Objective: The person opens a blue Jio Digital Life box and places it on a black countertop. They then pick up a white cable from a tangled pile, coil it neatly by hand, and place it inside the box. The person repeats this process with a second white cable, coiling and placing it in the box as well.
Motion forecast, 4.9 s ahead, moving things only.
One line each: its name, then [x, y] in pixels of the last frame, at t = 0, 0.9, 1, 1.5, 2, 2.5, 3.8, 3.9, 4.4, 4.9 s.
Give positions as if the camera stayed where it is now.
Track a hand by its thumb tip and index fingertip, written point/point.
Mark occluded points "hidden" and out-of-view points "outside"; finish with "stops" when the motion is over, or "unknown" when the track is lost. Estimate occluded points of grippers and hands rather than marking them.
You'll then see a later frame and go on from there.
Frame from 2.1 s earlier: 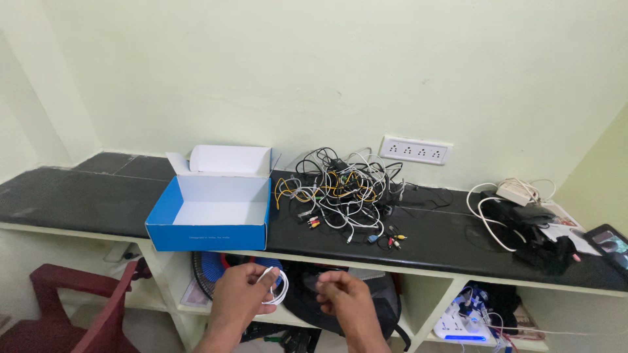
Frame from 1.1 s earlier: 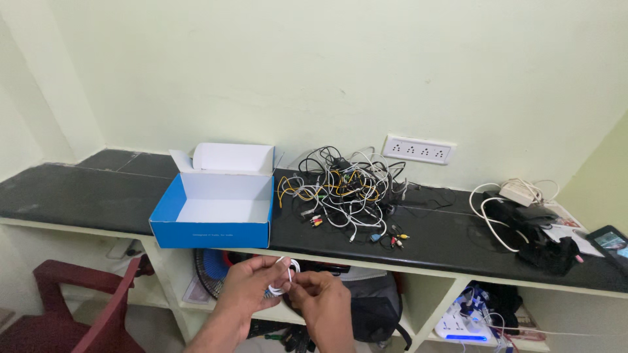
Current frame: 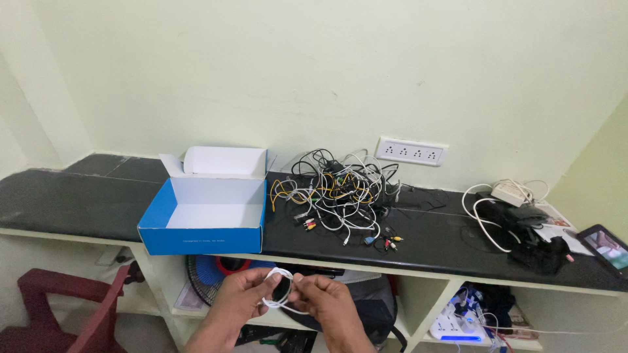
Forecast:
white USB cable: [279, 289] [284, 305] [285, 307] [285, 307] [286, 310] [280, 299] [275, 289] [271, 290] [277, 289] [278, 299]
left hand: [275, 275]/[279, 281] [278, 292]/[284, 294] [282, 292]/[291, 293] [292, 298]/[296, 296] [300, 295]/[305, 289] [287, 282]/[283, 293] [278, 276]/[282, 273] [269, 273]/[276, 273] [280, 279]/[281, 265] [285, 294]/[286, 283]
right hand: [302, 278]/[295, 291] [306, 281]/[296, 282] [307, 284]/[296, 284] [307, 291]/[304, 284] [303, 296]/[298, 287] [289, 306]/[295, 276] [287, 295]/[285, 302] [292, 291]/[287, 297] [286, 307]/[291, 286] [309, 292]/[309, 280]

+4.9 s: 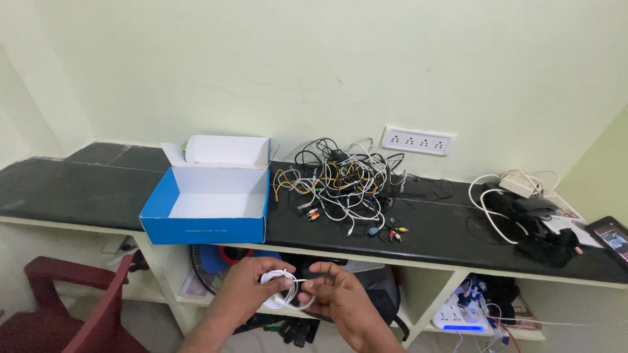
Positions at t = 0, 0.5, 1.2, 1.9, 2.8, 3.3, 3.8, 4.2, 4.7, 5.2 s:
white USB cable: [282, 288] [283, 287] [281, 338] outside [246, 347] [267, 334] [291, 321] [304, 327] [301, 329] [300, 324]
left hand: [288, 284]/[289, 273] [296, 271]/[295, 267] [286, 321]/[290, 316] [267, 340]/[266, 339] [258, 328]/[267, 327] [274, 313]/[275, 314] [295, 307]/[291, 304] [313, 314]/[321, 314] [305, 311]/[309, 311] [306, 307]/[312, 305]
right hand: [313, 282]/[312, 271] [308, 283]/[303, 279] [301, 321]/[294, 318] [280, 335]/[274, 333] [262, 342]/[262, 329] [282, 331]/[280, 320] [305, 328]/[308, 307] [317, 334]/[326, 306] [298, 338]/[309, 324] [321, 318]/[322, 318]

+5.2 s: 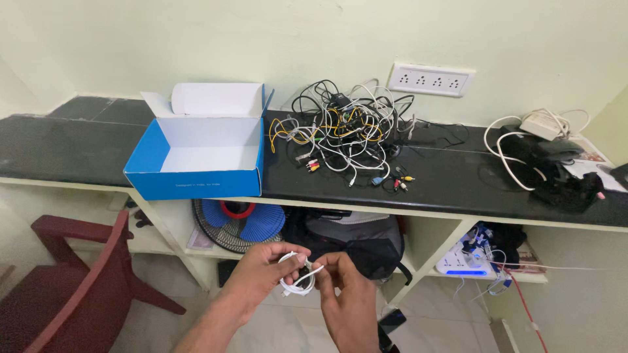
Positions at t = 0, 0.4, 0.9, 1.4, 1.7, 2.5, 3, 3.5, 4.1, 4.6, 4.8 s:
white USB cable: [297, 274] [299, 273] [297, 281] [294, 266] [293, 241] [294, 243] [289, 232] [300, 229] [301, 229] [299, 230] [298, 225]
left hand: [303, 258]/[310, 256] [304, 263]/[311, 255] [307, 278]/[306, 257] [306, 253]/[307, 251] [301, 229]/[300, 227] [295, 230]/[304, 237] [284, 226]/[287, 220] [296, 222]/[297, 216] [294, 207]/[303, 224] [287, 209]/[304, 218] [287, 208]/[301, 213]
right hand: [318, 268]/[319, 268] [327, 259]/[317, 261] [327, 262]/[356, 242] [319, 249]/[303, 259] [315, 232]/[296, 236] [302, 247]/[318, 221] [296, 240]/[300, 232] [310, 233]/[324, 221] [326, 219]/[319, 216] [323, 218]/[319, 213] [312, 221]/[315, 209]

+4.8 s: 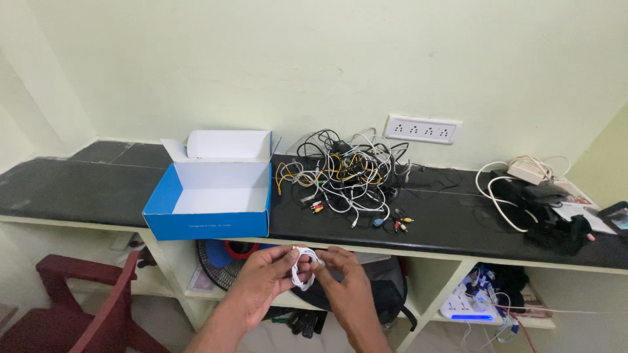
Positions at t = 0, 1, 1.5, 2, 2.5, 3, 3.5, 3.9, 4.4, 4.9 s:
white USB cable: [304, 268] [297, 256] [290, 255] [276, 226] [240, 220] [209, 220] [214, 183] [214, 171] [210, 183] [202, 183]
left hand: [294, 251]/[308, 256] [288, 241]/[298, 243] [277, 236]/[291, 241] [256, 231]/[262, 230] [224, 229]/[230, 221] [196, 224]/[204, 215] [198, 190]/[199, 188] [194, 173]/[202, 176] [184, 167]/[193, 190] [186, 162]/[191, 193]
right hand: [318, 264]/[320, 252] [319, 249]/[307, 241] [317, 247]/[309, 245] [301, 234]/[296, 224] [256, 235]/[258, 226] [239, 226]/[234, 221] [244, 178]/[240, 179] [235, 172]/[232, 173] [230, 180]/[225, 185] [224, 166]/[218, 188]

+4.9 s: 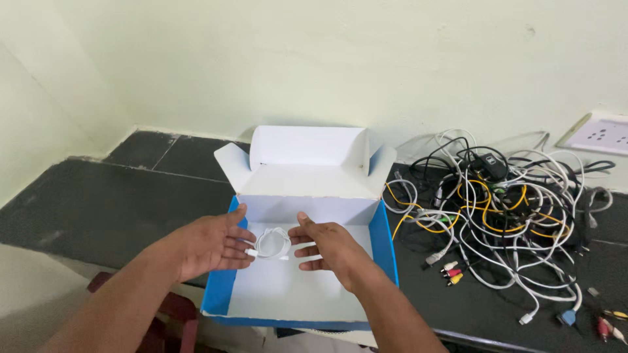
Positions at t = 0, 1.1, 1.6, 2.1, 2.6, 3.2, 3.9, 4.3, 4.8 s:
white USB cable: [272, 244] [265, 239] [255, 230] stops
white cable: hidden hidden hidden hidden hidden [435, 218] [430, 175] [425, 171] [418, 158]
left hand: [246, 203]/[254, 241] [260, 209]/[249, 243] [253, 196]/[246, 229] [301, 168]/[308, 192] [385, 166]/[387, 186] [436, 199]/[429, 211] [408, 153]/[413, 161] [397, 151]/[404, 164] [444, 178]/[448, 192]
right hand: [303, 215]/[291, 238] [285, 240]/[281, 243] [270, 247]/[271, 222] [328, 181]/[322, 170] [439, 183]/[426, 177] [443, 223]/[437, 215] [456, 217]/[451, 201] [457, 184]/[458, 179] [474, 174]/[471, 164]

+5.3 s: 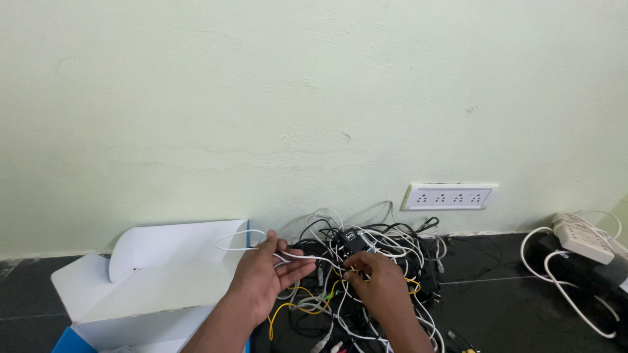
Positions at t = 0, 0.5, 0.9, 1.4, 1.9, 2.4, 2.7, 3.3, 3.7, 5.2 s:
white cable: [289, 254] [299, 271] [303, 274] [312, 290] [306, 241] [275, 245] [281, 256] [283, 250] [313, 256] outside
left hand: [268, 234]/[285, 249] [257, 239]/[251, 246] [259, 239]/[265, 245] [298, 241]/[317, 253] [314, 247]/[324, 249] [284, 226]/[297, 232] [292, 237]/[313, 245] [285, 247]/[295, 268] [270, 259]/[287, 275] outside
right hand: [349, 277]/[351, 264] [379, 270]/[369, 264] [361, 282]/[354, 270] [344, 255]/[345, 249] [321, 245]/[324, 229] [330, 267]/[331, 261] [337, 243]/[332, 235] [354, 236]/[357, 225] [424, 227]/[421, 216] outside

